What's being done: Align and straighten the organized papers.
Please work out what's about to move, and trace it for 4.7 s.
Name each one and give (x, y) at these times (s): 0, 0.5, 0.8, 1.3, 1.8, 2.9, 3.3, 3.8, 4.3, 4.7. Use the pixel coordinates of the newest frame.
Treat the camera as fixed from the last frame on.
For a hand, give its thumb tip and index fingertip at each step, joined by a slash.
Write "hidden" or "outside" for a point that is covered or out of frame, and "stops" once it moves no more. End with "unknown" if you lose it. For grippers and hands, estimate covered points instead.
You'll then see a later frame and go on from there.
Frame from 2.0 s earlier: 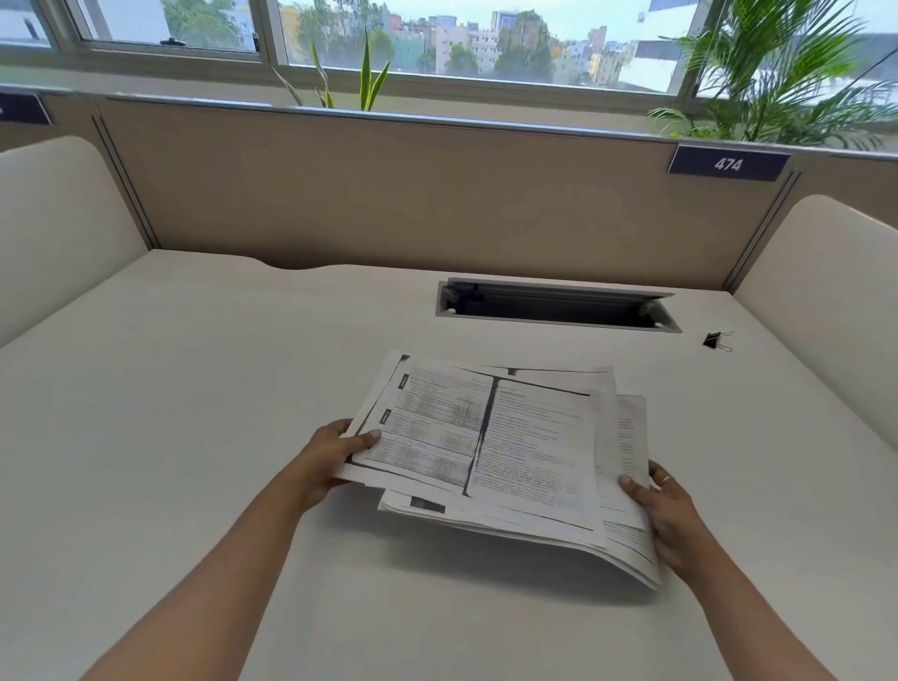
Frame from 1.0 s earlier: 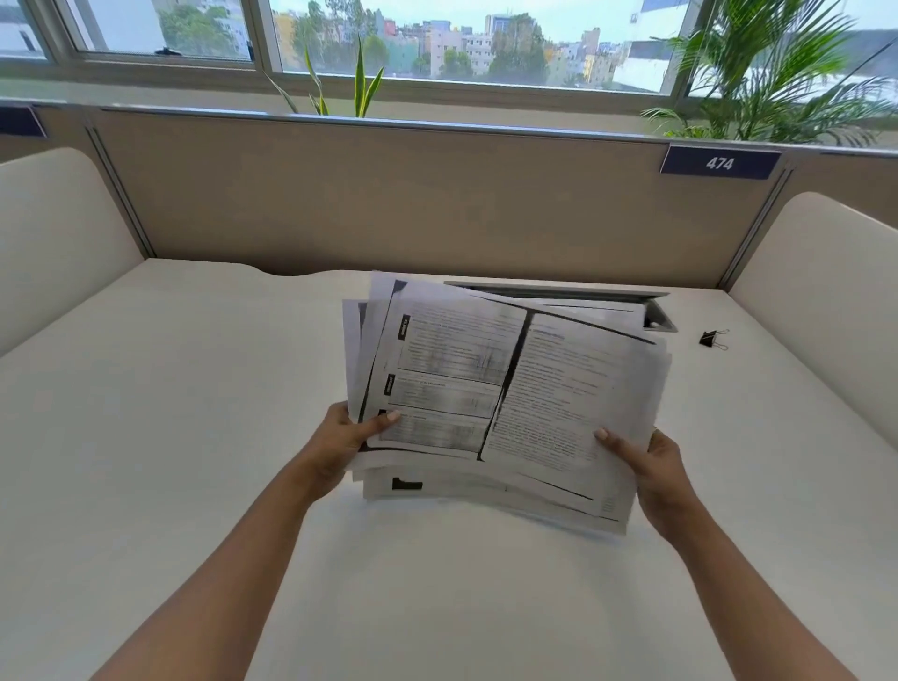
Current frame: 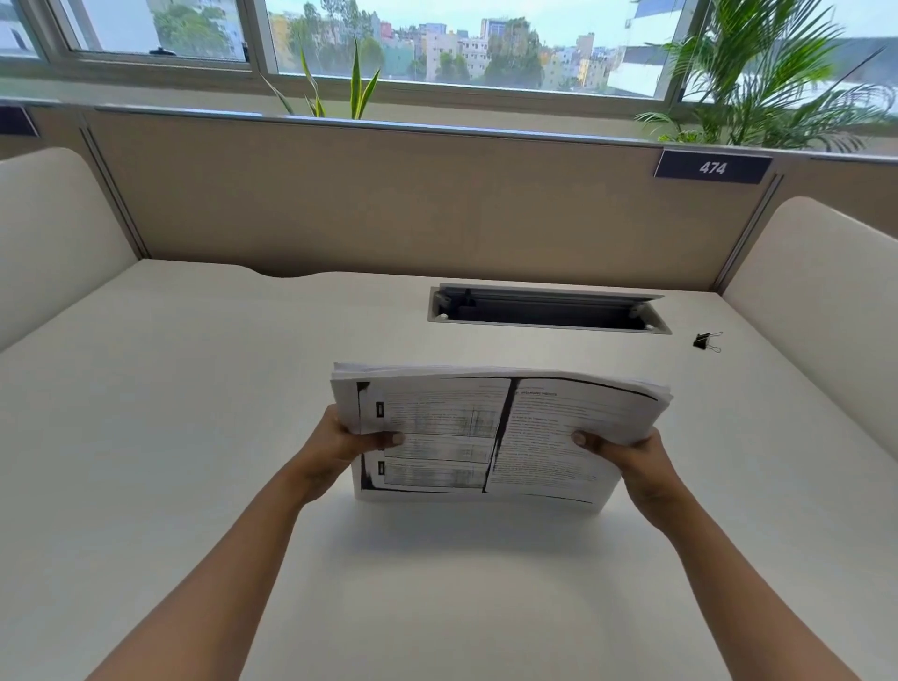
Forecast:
stack of printed papers: (500, 435) (501, 438) (504, 427) (505, 424) (506, 430) (487, 354) (523, 345) (501, 347) (504, 382) (508, 394)
left hand: (404, 446)/(411, 402) (406, 443)/(410, 400) (419, 422)/(414, 390) (422, 425)/(419, 394) (422, 426)/(419, 393) (429, 405)/(425, 391) (423, 398)/(418, 377) (440, 401)/(438, 372) (442, 403)/(450, 385) (455, 411)/(455, 380)
right hand: (581, 446)/(575, 411) (579, 441)/(582, 414) (591, 443)/(583, 406) (586, 446)/(580, 407) (585, 448)/(581, 410) (547, 409)/(549, 408) (567, 397)/(560, 368) (555, 389)/(553, 372) (547, 398)/(551, 388) (535, 416)/(550, 382)

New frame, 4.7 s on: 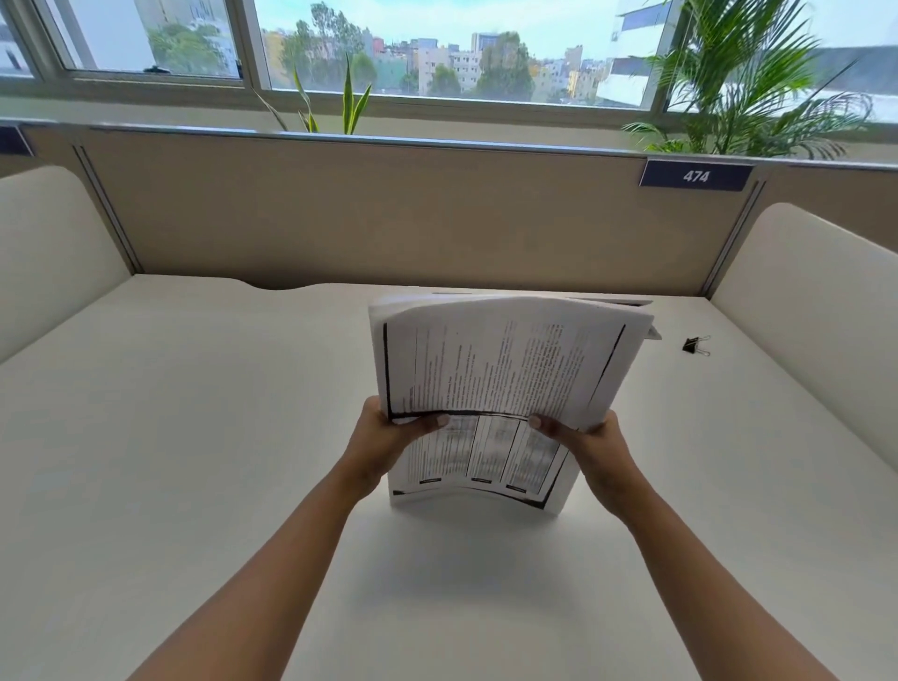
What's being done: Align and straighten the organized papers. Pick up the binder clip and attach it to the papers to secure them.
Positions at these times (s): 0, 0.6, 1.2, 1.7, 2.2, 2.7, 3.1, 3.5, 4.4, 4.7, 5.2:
stack of printed papers: (497, 402) (496, 400) (496, 402) (531, 405) (534, 470) (534, 483) (531, 493) (535, 488) (601, 436) (601, 418) (603, 411)
left hand: (446, 420)/(444, 389) (442, 414)/(441, 387) (441, 438)/(442, 413) (420, 443)/(413, 429) (440, 488)/(446, 472) (430, 490)/(435, 474) (426, 492)/(432, 474) (429, 484)/(433, 465) (510, 409)/(510, 392) (517, 391)/(514, 369) (518, 386)/(522, 365)
right hand: (523, 423)/(537, 389) (531, 420)/(538, 388) (532, 433)/(529, 405) (547, 425)/(554, 415) (548, 473)/(560, 478) (635, 508)/(640, 501) (658, 529)/(670, 513) (673, 521)/(679, 515) (702, 380)/(700, 382) (696, 349)/(700, 346) (692, 340)/(698, 340)

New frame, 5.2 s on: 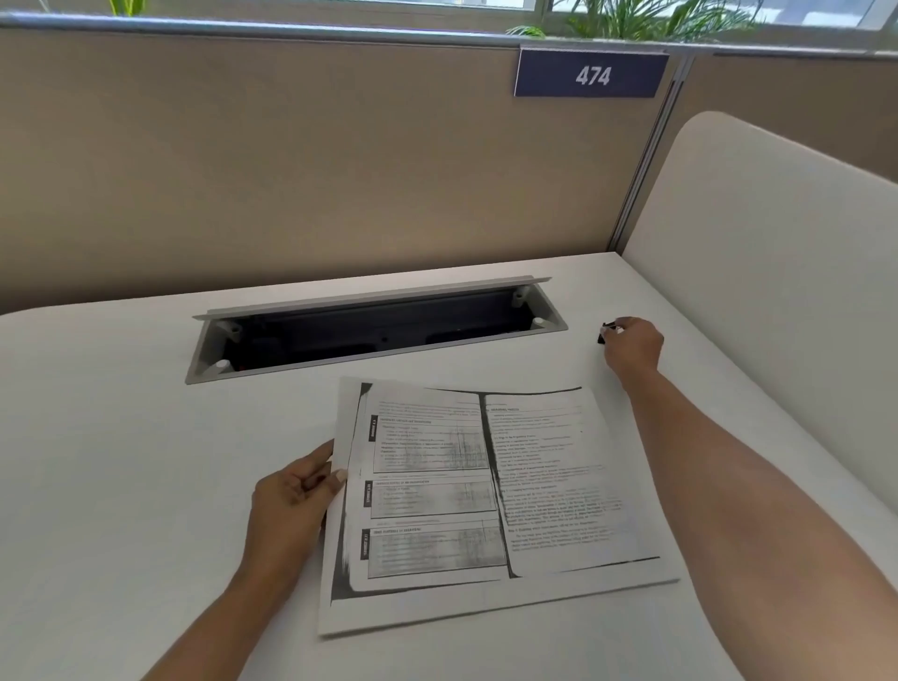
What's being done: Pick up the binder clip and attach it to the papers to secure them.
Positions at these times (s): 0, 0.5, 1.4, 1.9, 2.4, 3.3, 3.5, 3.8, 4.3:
stack of printed papers: (487, 494) (487, 497) outside outside outside outside outside stops
black binder clip: (606, 333) (583, 349) (379, 623) outside outside outside outside outside outside
left hand: (345, 475)/(345, 439) (342, 480)/(340, 438) outside/(172, 671) outside outside outside stops
right hand: (608, 329)/(615, 325) (603, 340)/(606, 319) (397, 592)/(407, 595) outside outside outside outside outside outside

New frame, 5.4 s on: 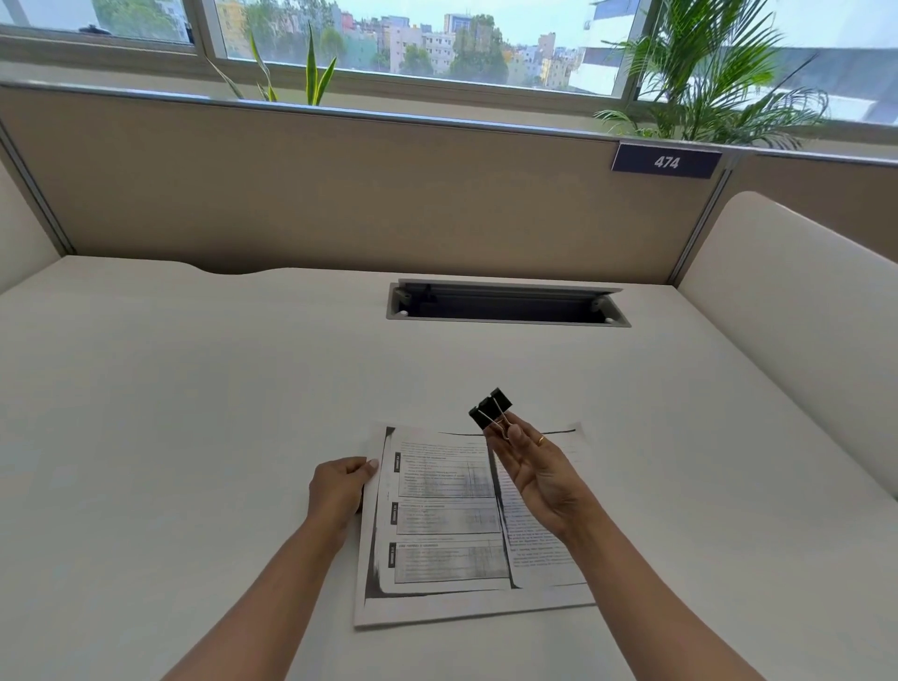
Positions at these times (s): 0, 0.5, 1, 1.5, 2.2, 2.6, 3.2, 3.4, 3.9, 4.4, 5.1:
stack of printed papers: (485, 520) (485, 519) (480, 509) (479, 499) (477, 501) (477, 502) (475, 502) (476, 502) (477, 498) (470, 462) (469, 477)
black binder clip: (490, 409) (490, 405) (461, 405) (457, 401) (425, 401) (407, 397) (407, 400) (408, 399) (397, 395) (360, 377) (354, 400)
left hand: (376, 461)/(382, 461) (376, 459)/(381, 460) (373, 450)/(377, 443) (375, 434)/(377, 420) (376, 428)/(379, 412) (376, 429)/(381, 414) (373, 431)/(379, 416) (372, 428)/(379, 414) (366, 424)/(371, 414) (346, 413)/(346, 401) (348, 430)/(351, 429)
right hand: (514, 434)/(492, 413) (513, 429)/(494, 410) (479, 414)/(484, 397) (470, 402)/(469, 379) (440, 399)/(438, 372) (421, 397)/(420, 366) (420, 406)/(415, 363) (421, 401)/(414, 357) (486, 407)/(497, 361) (575, 437)/(575, 430) (578, 482)/(568, 471)

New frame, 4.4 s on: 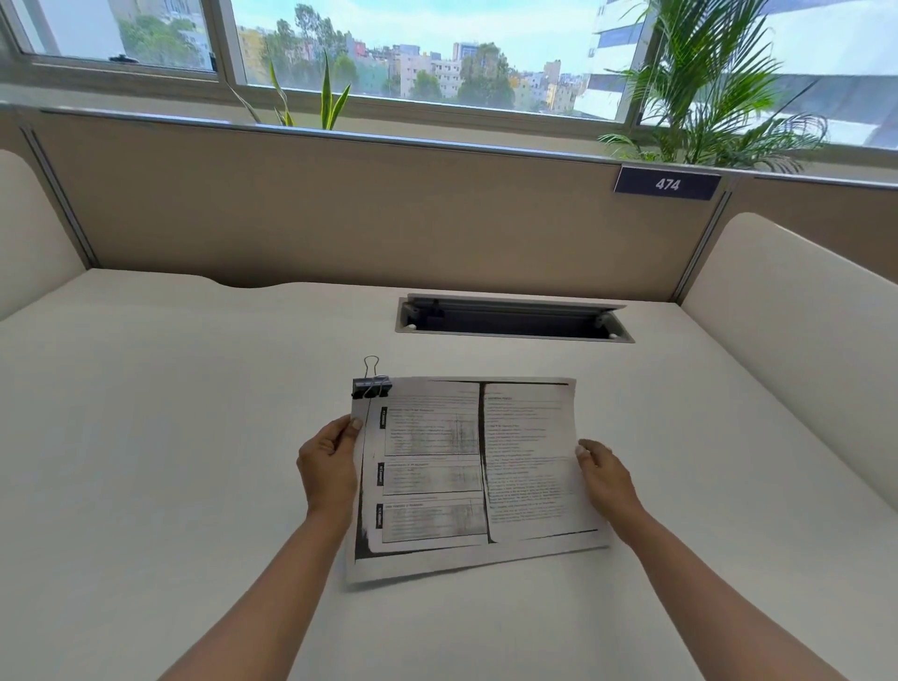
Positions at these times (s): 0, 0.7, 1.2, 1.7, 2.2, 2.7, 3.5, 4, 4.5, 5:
stack of printed papers: (476, 470) (474, 485) (475, 475) (472, 481) (381, 434) (154, 366) (93, 342) (71, 336) (59, 328) (52, 324)
black binder clip: (370, 386) (364, 408) (377, 411) (372, 414) (276, 372) (38, 308) (13, 288) outside outside outside
left hand: (356, 420)/(357, 409) (358, 437)/(360, 436) (356, 496)/(360, 473) (353, 519)/(340, 486) (247, 477)/(242, 443) (0, 404)/(7, 377) outside (73, 360)/(57, 392) (63, 352)/(49, 336) (53, 352)/(36, 333)
right hand: (578, 448)/(579, 441) (581, 492)/(572, 481) (578, 489)/(575, 478) (594, 522)/(574, 475) (501, 477)/(493, 429) (265, 404)/(274, 362) (172, 368)/(191, 347) (89, 353)/(163, 363) (54, 374)/(127, 355) (51, 375)/(118, 352)

